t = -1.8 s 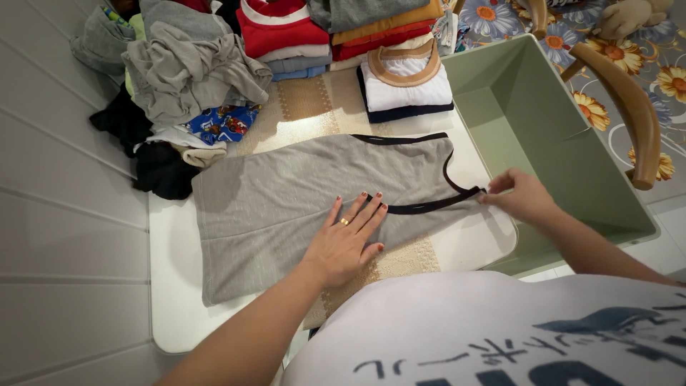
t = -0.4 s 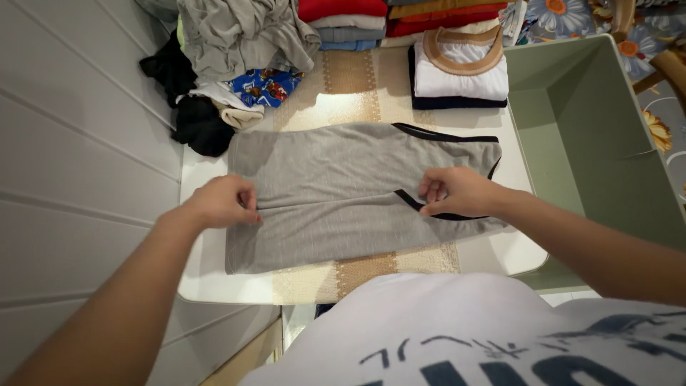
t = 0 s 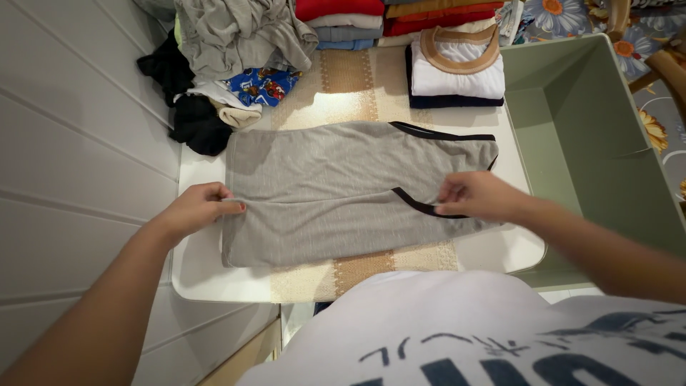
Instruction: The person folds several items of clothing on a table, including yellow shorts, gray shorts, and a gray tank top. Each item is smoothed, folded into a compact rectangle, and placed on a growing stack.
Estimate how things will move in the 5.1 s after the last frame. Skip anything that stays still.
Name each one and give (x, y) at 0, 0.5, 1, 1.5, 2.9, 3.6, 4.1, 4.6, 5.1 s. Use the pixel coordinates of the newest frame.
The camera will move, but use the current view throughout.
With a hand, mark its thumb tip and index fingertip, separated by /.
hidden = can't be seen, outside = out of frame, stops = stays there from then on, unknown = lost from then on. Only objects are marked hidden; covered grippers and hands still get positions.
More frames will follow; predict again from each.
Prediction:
gray tank top with black trim: (357, 191) (354, 186) (356, 187) (359, 191) (366, 198) (357, 192) (353, 199) (358, 211) (360, 209)
left hand: (245, 213)/(233, 212) (235, 223)/(231, 234) (236, 244)/(231, 243) (241, 221)/(222, 220) (263, 152)/(264, 132) (234, 143)/(226, 130) (213, 172)/(208, 160) (237, 244)/(241, 213) (408, 209)/(401, 191)
right hand: (439, 214)/(445, 204) (410, 202)/(420, 205) (427, 226)/(426, 209) (405, 210)/(419, 209) (418, 130)/(426, 126) (373, 114)/(378, 111) (391, 139)/(399, 128) (412, 211)/(414, 192) (478, 126)/(483, 140)

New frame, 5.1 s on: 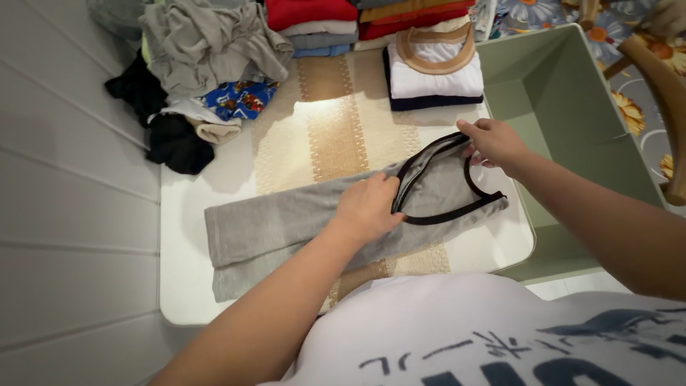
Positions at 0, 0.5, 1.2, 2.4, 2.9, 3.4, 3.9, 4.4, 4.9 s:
left hand: (398, 215)/(390, 198) (379, 181)/(369, 171) (401, 217)/(392, 205) (409, 210)/(396, 198) (406, 227)/(403, 219) (391, 165)/(395, 152) (343, 125)/(360, 115) (202, 212)/(194, 209) (219, 188)/(218, 196)
right hand: (460, 126)/(467, 138) (482, 155)/(486, 148) (430, 164)/(430, 157) (460, 143)/(467, 136) (431, 151)/(434, 147) (423, 140)/(422, 133) (348, 174)/(339, 164) (399, 147)/(404, 137) (396, 162)/(407, 154)

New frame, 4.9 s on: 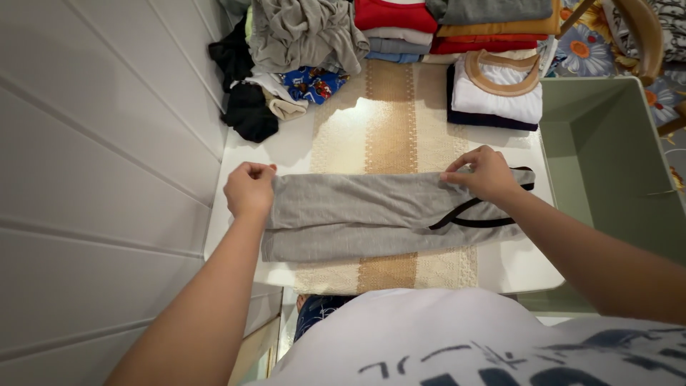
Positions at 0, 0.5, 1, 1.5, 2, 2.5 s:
left hand: (273, 167)/(269, 174) (265, 170)/(249, 168) (277, 188)/(271, 177) (321, 213)/(292, 176) (347, 211)/(328, 174) (317, 207)/(294, 174)
right hand: (442, 180)/(453, 175) (448, 172)/(457, 167) (407, 219)/(404, 182) (400, 220)/(415, 171) (403, 206)/(424, 161) (470, 207)/(492, 172)

